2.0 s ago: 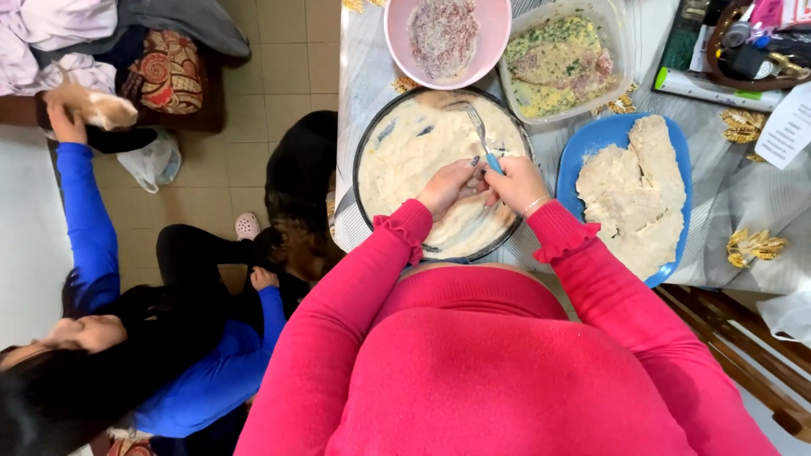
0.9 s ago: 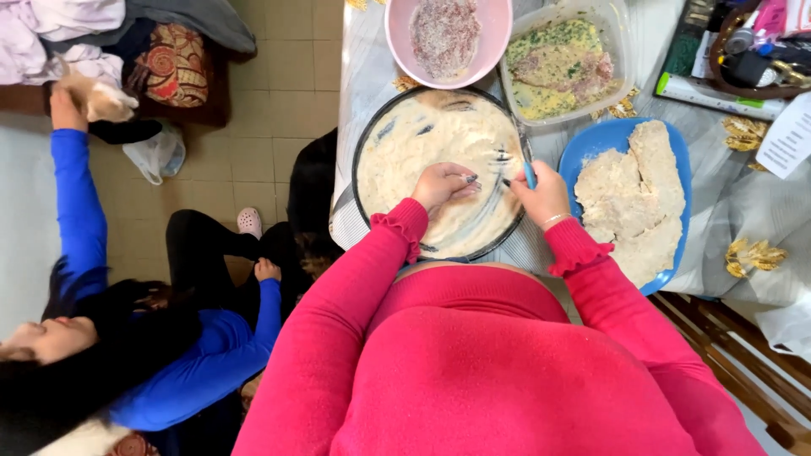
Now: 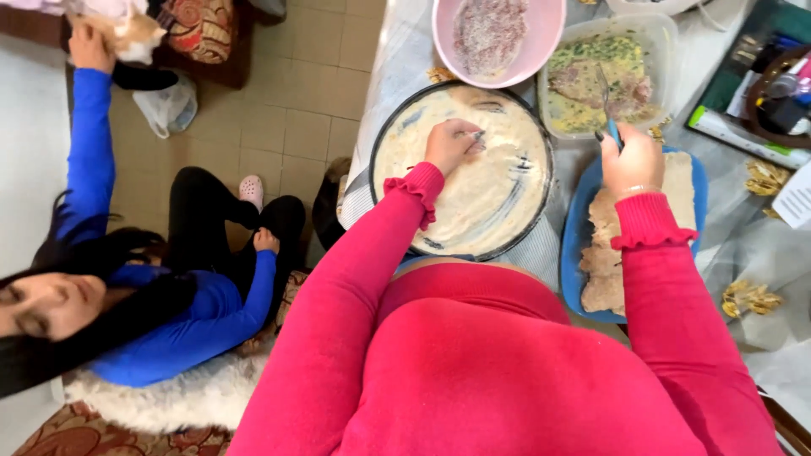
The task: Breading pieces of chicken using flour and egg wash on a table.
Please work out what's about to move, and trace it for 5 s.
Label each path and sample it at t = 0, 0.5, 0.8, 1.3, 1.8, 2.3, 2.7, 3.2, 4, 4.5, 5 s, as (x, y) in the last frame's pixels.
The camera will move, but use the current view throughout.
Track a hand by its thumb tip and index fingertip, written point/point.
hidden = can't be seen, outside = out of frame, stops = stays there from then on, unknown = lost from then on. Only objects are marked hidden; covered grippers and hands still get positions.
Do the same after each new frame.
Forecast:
blue-handled fork: (608, 113) (594, 92) (579, 81) (597, 78) (673, 74) (711, 76) (675, 98) (574, 148) (531, 157) (542, 164) (562, 197)
long thin chicken cutlet: (601, 86) (593, 80) (586, 77) (577, 79) (613, 63) (659, 65) (633, 78) (512, 142) (473, 152) (475, 151) (494, 138)
left hand: (471, 136)/(480, 130) (474, 137)/(479, 135) (475, 142)/(481, 140) (474, 144)/(478, 143) (476, 145)/(480, 143) (467, 151)/(473, 147) (438, 153)/(445, 154) (393, 148)/(401, 150) (407, 163)/(414, 162) (426, 161)/(434, 163) (479, 153)/(492, 145)
right hand: (606, 132)/(611, 133) (602, 98)/(614, 100) (589, 88)/(598, 89) (604, 84)/(605, 93) (681, 82)/(670, 104) (723, 88)/(704, 116) (690, 107)/(673, 134) (593, 152)/(585, 172) (540, 163)/(553, 171) (550, 170)/(557, 177) (558, 227)/(569, 214)

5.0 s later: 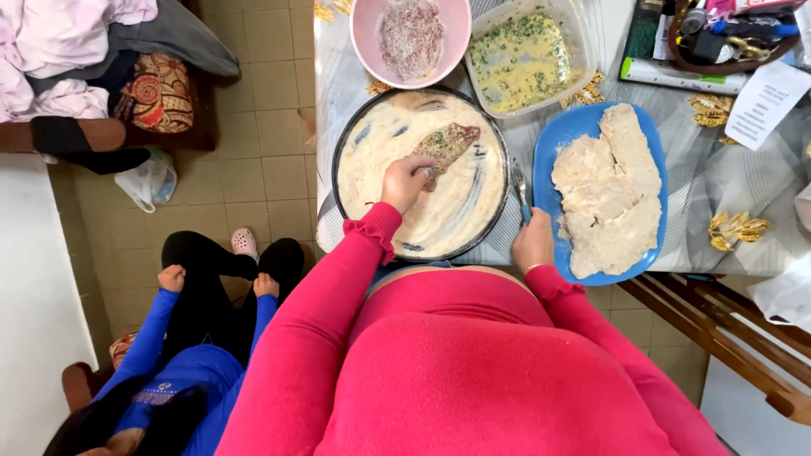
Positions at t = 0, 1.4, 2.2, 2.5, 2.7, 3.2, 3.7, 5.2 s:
blue-handled fork: (521, 193) (517, 217) stops
long thin chicken cutlet: (445, 149) (437, 174) stops
left hand: (425, 174)/(436, 163) (380, 190)/(384, 172) (416, 248)/(412, 220) (416, 244)/(411, 228) (415, 239)/(419, 223) (421, 181)/(428, 172) (420, 175)/(421, 160) (428, 194)/(432, 187)
right hand: (525, 222)/(532, 207) (591, 277)/(584, 255) (437, 248)/(442, 220) (435, 244)/(441, 226) (429, 246)/(434, 223) (443, 193)/(436, 178) (461, 203)/(458, 190) (448, 200)/(450, 188)

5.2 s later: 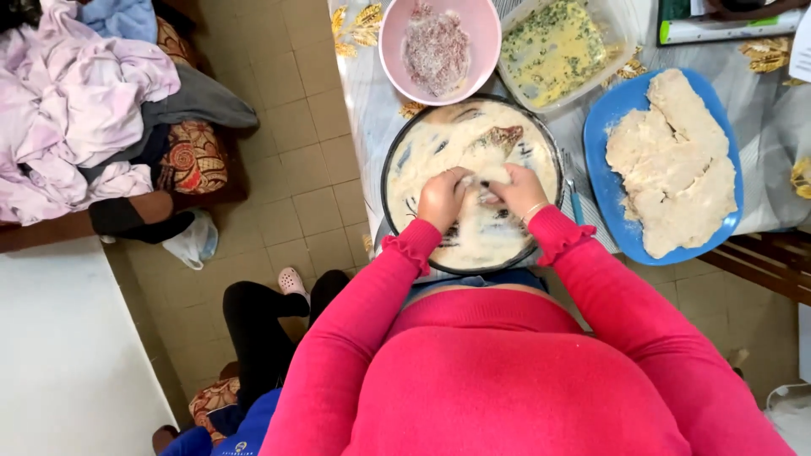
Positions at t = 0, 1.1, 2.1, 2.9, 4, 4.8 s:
left hand: (466, 181)/(469, 173) (421, 206)/(430, 195) (407, 219)/(417, 199) (456, 200)/(435, 182) (452, 167)/(443, 148) (419, 196)/(429, 176)
right hand: (487, 184)/(486, 173) (491, 184)/(493, 185) (453, 195)/(456, 195) (478, 173)/(479, 172) (491, 224)/(491, 199) (469, 164)/(472, 166)

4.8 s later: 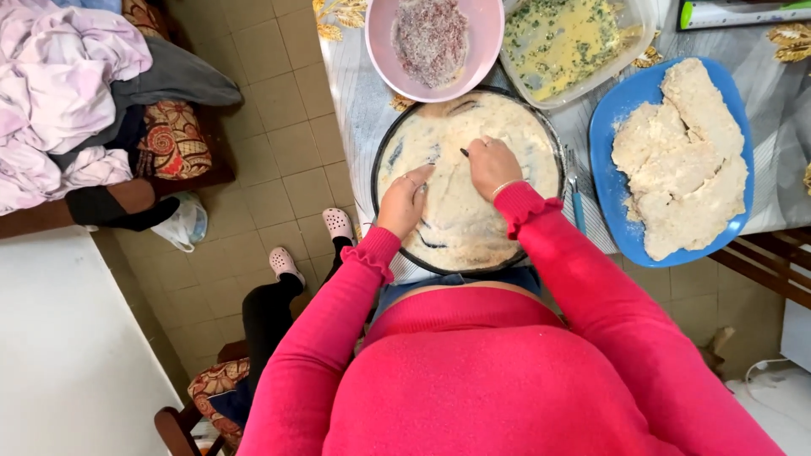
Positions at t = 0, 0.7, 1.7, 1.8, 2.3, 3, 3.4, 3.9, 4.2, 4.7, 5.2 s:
long thin chicken cutlet: (464, 175) (464, 175) (464, 175) (464, 175) (464, 175) (464, 175) (464, 175) (456, 204) (436, 248) (421, 251) (436, 201)
left hand: (421, 190)/(431, 169) (416, 195)/(422, 170) (403, 199)/(410, 173) (404, 200)/(412, 175) (403, 197)/(412, 173) (406, 198)/(413, 175) (427, 209)/(427, 184) (415, 209)/(419, 189) (415, 209)/(419, 190) (417, 210)/(420, 191) (420, 218)/(427, 196)
right hand: (474, 154)/(477, 156) (469, 202)/(469, 201) (471, 174)/(473, 174) (478, 167)/(481, 166) (458, 201)/(458, 201) (443, 233)/(442, 228) (493, 157)/(505, 133) (489, 172)/(496, 156) (487, 195)/(494, 183) (493, 181)/(498, 173) (467, 221)/(473, 200)

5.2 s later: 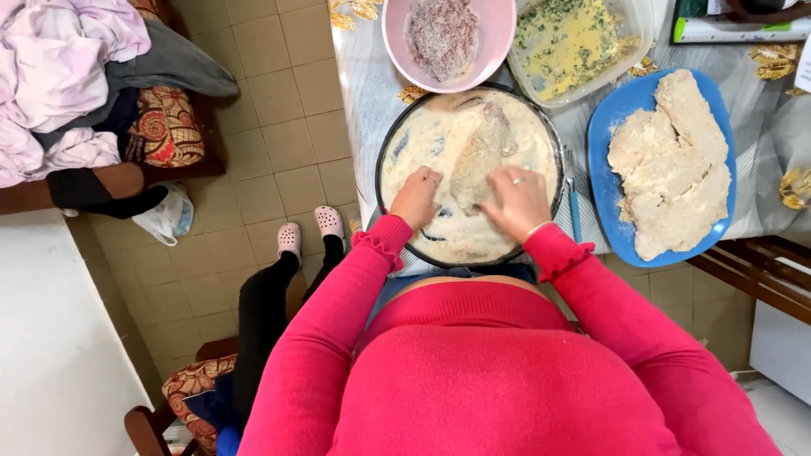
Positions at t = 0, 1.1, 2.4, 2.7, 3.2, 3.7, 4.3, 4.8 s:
long thin chicken cutlet: (479, 155) (482, 137) (482, 137) (482, 137) (482, 137) (497, 154) (505, 185) (548, 184)
left hand: (432, 202)/(441, 181) (458, 228)/(470, 213) (487, 180)/(477, 170) (466, 198)/(463, 194) (463, 202)/(459, 196) (470, 189)/(470, 169) (434, 196)/(436, 177) (455, 191)/(457, 163)
right hand: (481, 205)/(489, 184) (475, 235)/(482, 218) (523, 157)/(520, 147) (482, 156)/(486, 155) (482, 153)/(485, 155) (531, 170)/(535, 163) (512, 189)/(517, 173) (535, 185)/(541, 168)

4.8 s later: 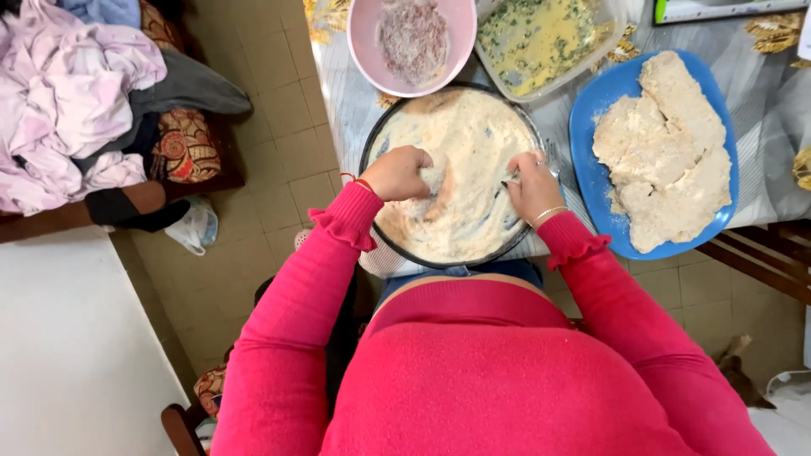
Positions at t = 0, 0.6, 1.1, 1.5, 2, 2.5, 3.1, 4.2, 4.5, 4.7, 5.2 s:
long thin chicken cutlet: (466, 180) (557, 151) outside outside outside outside (449, 168) (425, 192) (426, 203) stops
left hand: (425, 190)/(428, 163) (494, 175)/(500, 159) (565, 55)/(564, 49) (576, 12)/(567, 1) (566, 27)/(563, 16) (558, 49)/(557, 34) (448, 193)/(440, 184) (429, 206)/(419, 193) (433, 208)/(422, 195) (435, 209)/(422, 197) (450, 214)/(444, 202)
right hand: (510, 180)/(514, 163) (523, 168)/(516, 148) (590, 44)/(580, 33) (592, 6)/outside (589, 19)/(583, 13) (611, 22)/(608, 12) (470, 134)/(454, 131) (465, 174)/(475, 155) (449, 159)/(455, 162) (447, 170)/(453, 171) (473, 188)/(473, 186)

